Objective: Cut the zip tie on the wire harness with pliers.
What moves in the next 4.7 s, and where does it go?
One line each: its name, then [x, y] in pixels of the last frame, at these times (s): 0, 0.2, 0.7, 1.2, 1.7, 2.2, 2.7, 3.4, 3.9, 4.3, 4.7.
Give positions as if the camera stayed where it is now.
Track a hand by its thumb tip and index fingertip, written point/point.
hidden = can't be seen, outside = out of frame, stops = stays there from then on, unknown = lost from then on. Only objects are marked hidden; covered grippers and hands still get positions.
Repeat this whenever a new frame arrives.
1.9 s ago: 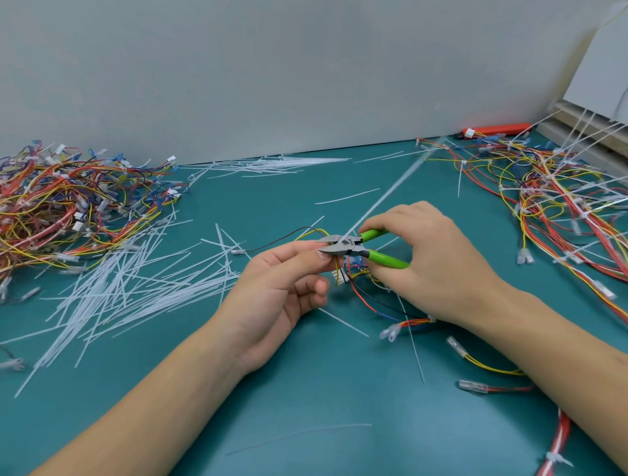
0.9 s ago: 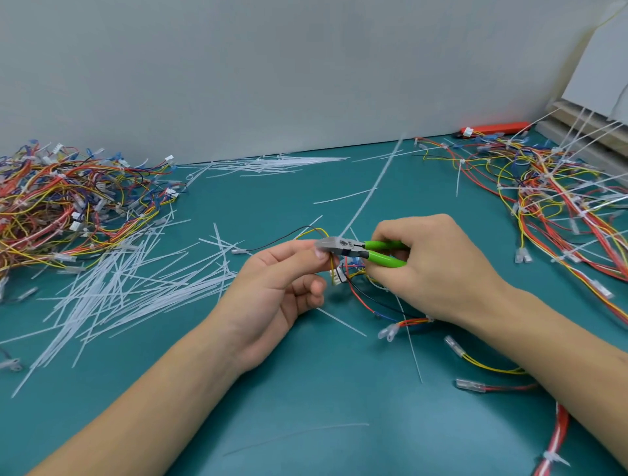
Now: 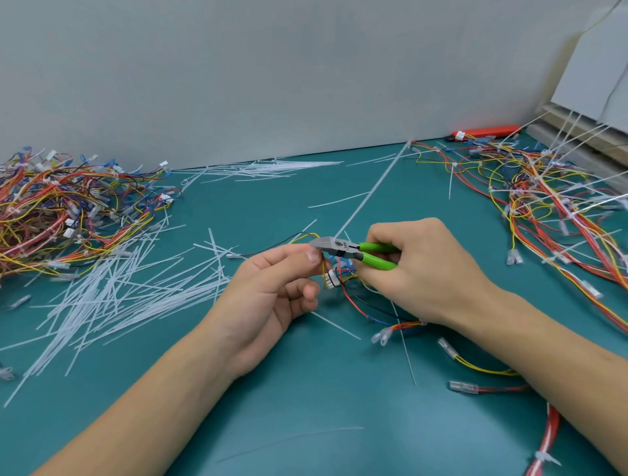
green-handled cutting pliers: [363, 253] [363, 253] [361, 254] [365, 251] [368, 245] [362, 254] [363, 253] [375, 236] [439, 215] [447, 236] [444, 242]
multicolored wire harness: [402, 320] [404, 321] [402, 323] [403, 322] [402, 322] [404, 324] [405, 325] [417, 324] [460, 320] [442, 323] [443, 325]
left hand: [326, 259]/[328, 256] [325, 259]/[329, 255] [318, 257]/[325, 252] [323, 254]/[322, 259] [314, 250]/[318, 251] [315, 254]/[328, 253] [317, 254]/[326, 255] [318, 252]/[321, 254] [266, 223]/[269, 227] [250, 223]/[269, 227] [248, 234]/[267, 236]
right hand: [362, 262]/[381, 264] [361, 264]/[381, 266] [355, 266]/[356, 259] [356, 260]/[381, 270] [360, 257]/[369, 255] [356, 265]/[362, 260] [355, 262]/[370, 264] [357, 239]/[394, 261] [425, 224]/[444, 222] [428, 244]/[441, 225] [424, 250]/[436, 229]

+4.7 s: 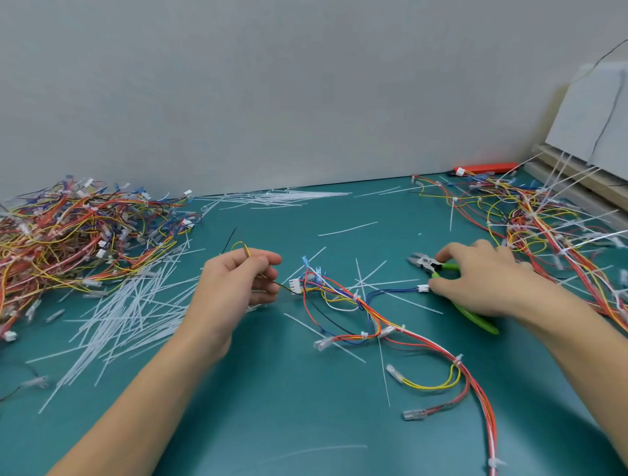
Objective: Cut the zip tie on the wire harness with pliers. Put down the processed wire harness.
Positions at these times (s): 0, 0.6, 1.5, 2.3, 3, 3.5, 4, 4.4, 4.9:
multicolored wire harness: [442, 350] [420, 322] [395, 276] [329, 160] [343, 221] [316, 215] [330, 254] [308, 183] [322, 164]
left hand: [263, 260]/[281, 262] [268, 259]/[281, 251] [290, 256]/[306, 264] [340, 300]/[362, 299] [273, 240]/[319, 235] [325, 318]/[353, 320] [336, 353]/[361, 359] [316, 306]/[335, 304] [295, 271]/[286, 238]
right hand: [425, 278]/[436, 259] [343, 236]/[340, 242] [339, 164]/[332, 139] [377, 12]/outside [341, 131]/[341, 114] [342, 105]/[327, 89] [348, 149]/[330, 135] [402, 124]/[384, 111] [418, 106]/[408, 80]

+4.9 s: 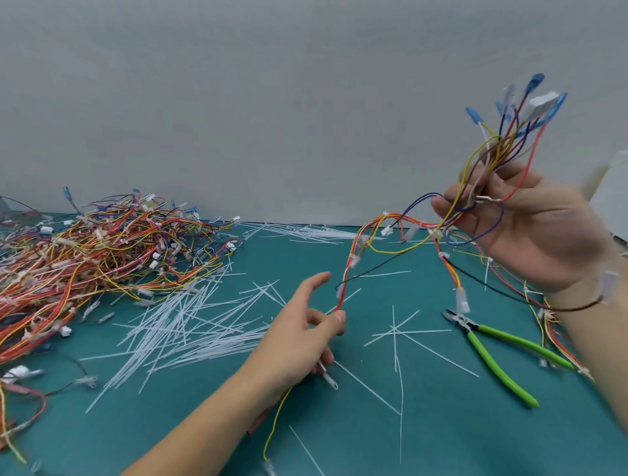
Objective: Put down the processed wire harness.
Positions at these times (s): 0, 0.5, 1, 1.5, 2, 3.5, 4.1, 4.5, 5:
green-handled cutting pliers: [487, 342] [487, 342] [487, 342] [487, 342] [487, 342] [492, 316] [406, 320] [411, 319] [403, 325]
multicolored wire harness: [385, 218] [388, 272] [402, 286] [422, 294] [429, 316] [432, 334] [442, 381] [444, 385] [446, 400]
left hand: [341, 311]/[335, 278] [353, 323]/[356, 340] [386, 342]/[391, 356] [386, 350]/[383, 368] [376, 336]/[350, 311] [348, 300]/[353, 303] [356, 306]/[361, 308] [358, 307]/[361, 310] [356, 308]/[362, 314]
right hand: [483, 183]/[478, 162] [416, 187]/[410, 168] [408, 221]/[406, 213] [400, 237]/[402, 203] [397, 245]/[398, 215] [494, 337]/[508, 314] [415, 334]/[406, 309] [418, 338]/[411, 308] [409, 336]/[403, 325]

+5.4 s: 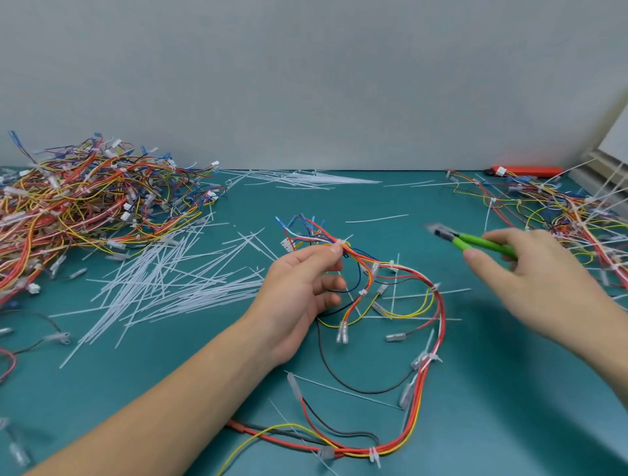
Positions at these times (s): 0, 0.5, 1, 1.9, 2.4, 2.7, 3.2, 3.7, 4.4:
green-handled cutting pliers: [470, 243] [477, 271] [507, 273] stops
multicolored wire harness: [435, 288] [423, 277] [412, 259] [401, 150] [435, 172] [465, 153] [370, 184] [337, 165] [341, 175]
left hand: [343, 248]/[346, 255] [325, 236]/[332, 242] [335, 229]/[341, 217] [255, 30]/[268, 45] [390, 84]/[404, 92] [379, 127]/[392, 141] [265, 183]/[275, 185] [236, 177]/[247, 177] [251, 176]/[263, 178]
right hand: [464, 252]/[474, 248] [460, 276]/[497, 275] [402, 261]/[385, 237] [423, 284]/[393, 261] [413, 251]/[401, 241] [433, 225]/[400, 220] [407, 247]/[390, 253] [425, 255]/[394, 241] [426, 248]/[397, 240]

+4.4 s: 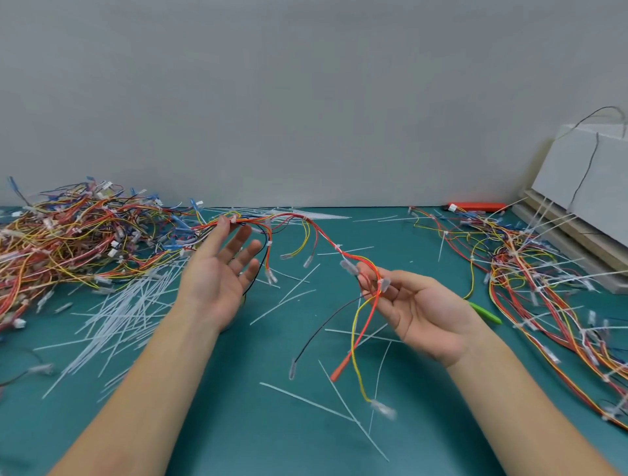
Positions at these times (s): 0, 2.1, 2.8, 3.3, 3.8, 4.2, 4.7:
multicolored wire harness: [304, 217] [184, 344] [184, 319] [324, 201] [329, 208] [334, 222] [335, 206]
right hand: [376, 277]/[353, 270] [330, 355]/[318, 348] [330, 348]/[315, 338] [338, 307]/[326, 320] [377, 258]/[360, 255] [384, 246]/[360, 243] [372, 262]/[359, 262]

